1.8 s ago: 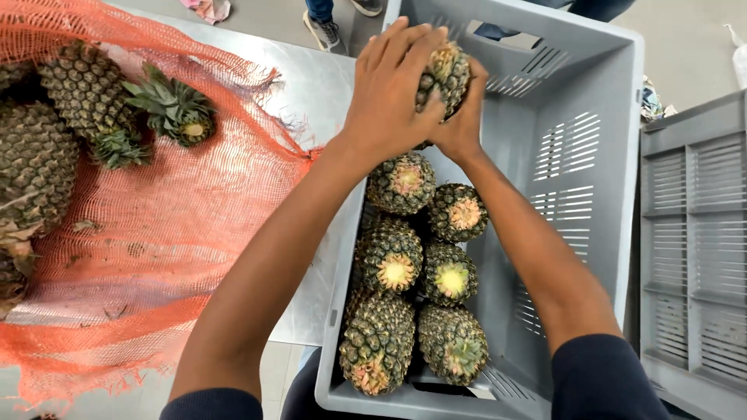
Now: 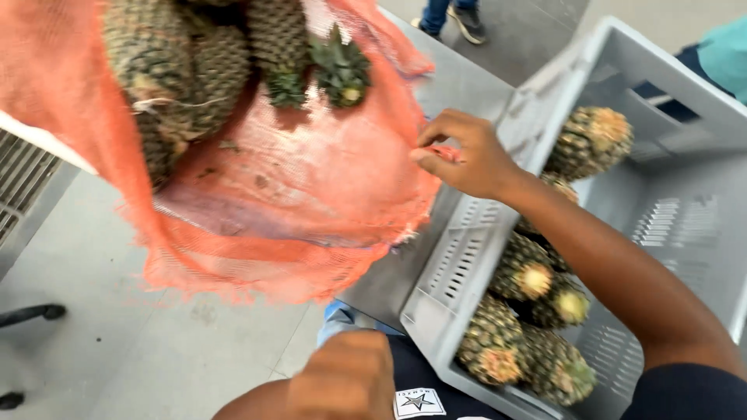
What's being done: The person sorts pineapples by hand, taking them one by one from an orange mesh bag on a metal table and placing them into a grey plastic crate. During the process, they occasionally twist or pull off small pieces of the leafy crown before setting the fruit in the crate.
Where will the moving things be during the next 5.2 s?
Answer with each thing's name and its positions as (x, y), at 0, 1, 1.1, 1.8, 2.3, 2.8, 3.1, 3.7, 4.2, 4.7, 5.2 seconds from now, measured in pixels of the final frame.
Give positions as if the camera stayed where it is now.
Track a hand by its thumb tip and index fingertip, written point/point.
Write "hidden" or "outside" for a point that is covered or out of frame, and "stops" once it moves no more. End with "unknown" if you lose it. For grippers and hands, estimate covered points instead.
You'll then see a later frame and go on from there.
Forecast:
small pineapple with long leaves at its base: (278, 33) (308, 34) (307, 30) (302, 88) (371, 185) (537, 261) (629, 300) (634, 305) (642, 345) outside (735, 388)
small leafy pineapple crown: (286, 89) (328, 105) (326, 102) (361, 145) hidden hidden hidden hidden (578, 415) outside outside
right hand: (422, 148)/(431, 140) (295, 67)/(344, 15) (293, 66)/(344, 14) (317, 117)/(340, 66) (395, 241)/(402, 158) (504, 299)/(563, 218) (568, 320)/(597, 256) (556, 353)/(559, 309) (552, 396)/(548, 304) outside outside

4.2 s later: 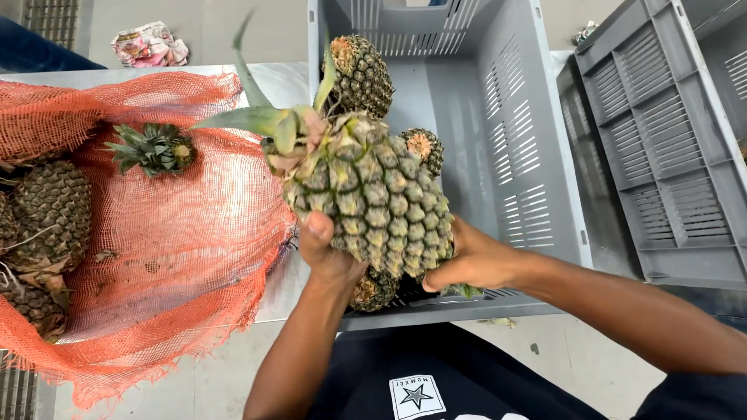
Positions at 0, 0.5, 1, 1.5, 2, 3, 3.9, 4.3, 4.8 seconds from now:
small pineapple with long leaves at its base: (373, 195) (453, 210) (463, 188) (514, 203) (513, 220) (262, 316) (297, 238) (524, 99) (484, 79)
small leafy pineapple crown: (467, 287) (500, 333) (571, 284) (650, 302) (704, 331) (250, 157) (134, 174) stops
left hand: (320, 222)/(338, 145) (374, 231)/(395, 156) (395, 212)/(418, 146) (467, 203)/(482, 158) (482, 216)/(496, 175) (202, 368)/(229, 295) (231, 283)/(216, 204) (494, 105)/(438, 65) (485, 127)/(469, 65)
right hand: (426, 282)/(404, 211) (553, 365)/(502, 341) (603, 318)/(569, 297) (638, 314)/(628, 286) (688, 338)/(680, 307) (215, 156)/(223, 155) (350, 260)/(320, 189) (575, 163)/(548, 75) (495, 65)/(486, 73)

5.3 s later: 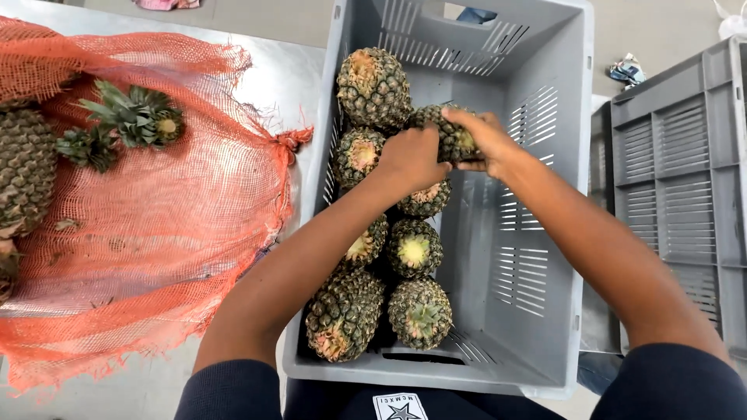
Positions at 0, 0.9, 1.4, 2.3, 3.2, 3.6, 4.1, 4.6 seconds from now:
small pineapple with long leaves at its base: (447, 133) (441, 134) (445, 136) (433, 139) stops
left hand: (447, 171)/(428, 140) (427, 157)/(420, 122) (432, 145)/(437, 125) (309, 149)/(297, 125) outside outside outside (9, 200)/(10, 195)
right hand: (446, 113)/(469, 123) (461, 124)/(465, 127) (461, 106)/(437, 125) (495, 65)/(485, 85) (38, 206)/(47, 182) outside outside (45, 239)/(31, 168)

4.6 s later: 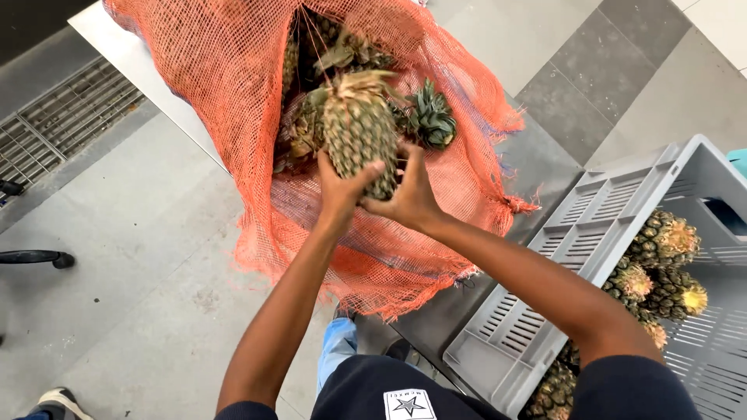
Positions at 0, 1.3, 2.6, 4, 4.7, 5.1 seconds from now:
small pineapple with long leaves at its base: (675, 294) (675, 294) (675, 294) (675, 294) (717, 359) (712, 342)
long pineapple with pinkish end: (360, 134) outside (730, 239) (699, 267) (705, 262) (702, 261)
thin white string: hidden outside hidden hidden (704, 274) (704, 278)
left hand: (376, 164)/(338, 143) outside outside/(735, 199) (695, 267)/(727, 265) (680, 250)/(717, 243) (681, 252)/(723, 245)
right hand: (362, 200)/(396, 146) outside outside/(701, 206) (726, 268)/(694, 262) (648, 378)/(671, 330) (665, 347)/(688, 299)

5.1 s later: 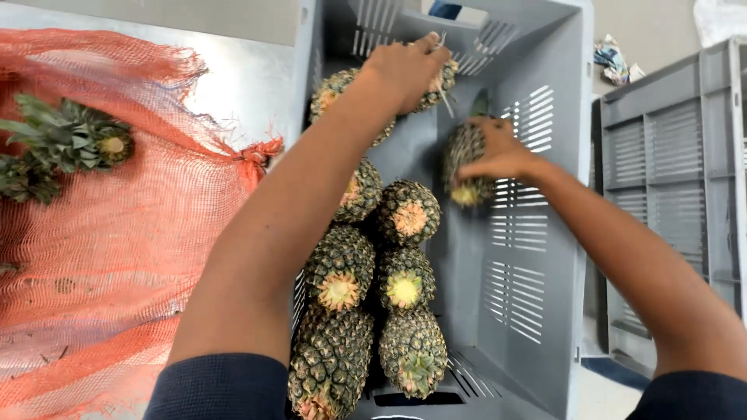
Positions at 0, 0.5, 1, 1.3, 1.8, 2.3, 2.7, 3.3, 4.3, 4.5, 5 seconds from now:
small pineapple with long leaves at its base: (469, 163) (421, 148) (421, 140) stops
thin white string: (444, 96) (442, 90) (440, 84) (438, 79) (442, 65) outside (176, 58) hidden hidden hidden hidden
left hand: (414, 83)/(442, 46) (420, 88)/(447, 50) (414, 111)/(453, 57) (403, 97)/(433, 54) (223, 222)/(210, 185) (122, 295)/(110, 270) (99, 305)/(85, 276) outside outside outside outside
right hand: (464, 187)/(466, 121) (444, 129)/(425, 134) (468, 92)/(456, 104) (475, 68)/(468, 77) (446, 69)/(459, 42) outside (188, 99)/(189, 92) (11, 239)/(43, 190) outside/(25, 205) outside outside

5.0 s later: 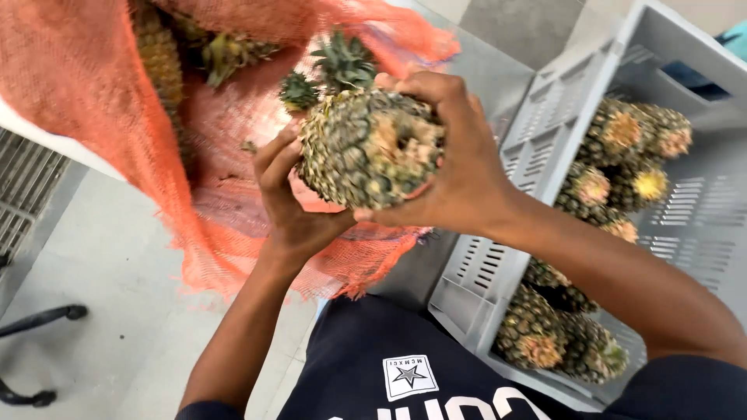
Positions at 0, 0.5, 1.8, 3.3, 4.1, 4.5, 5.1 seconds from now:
long pineapple with dry leafy stalk: (368, 149) (651, 174) outside (729, 382) (687, 370) (694, 384) (727, 344)
left hand: (363, 195)/(294, 142) (473, 288)/(447, 149) (728, 366)/outside outside (666, 392)/(733, 353) outside/(691, 363) (722, 414)/(733, 349)
right hand: (364, 213)/(403, 88) (676, 241)/outside (705, 369)/outside (733, 383)/(692, 349) (741, 382)/(698, 355) outside/(734, 373) outside

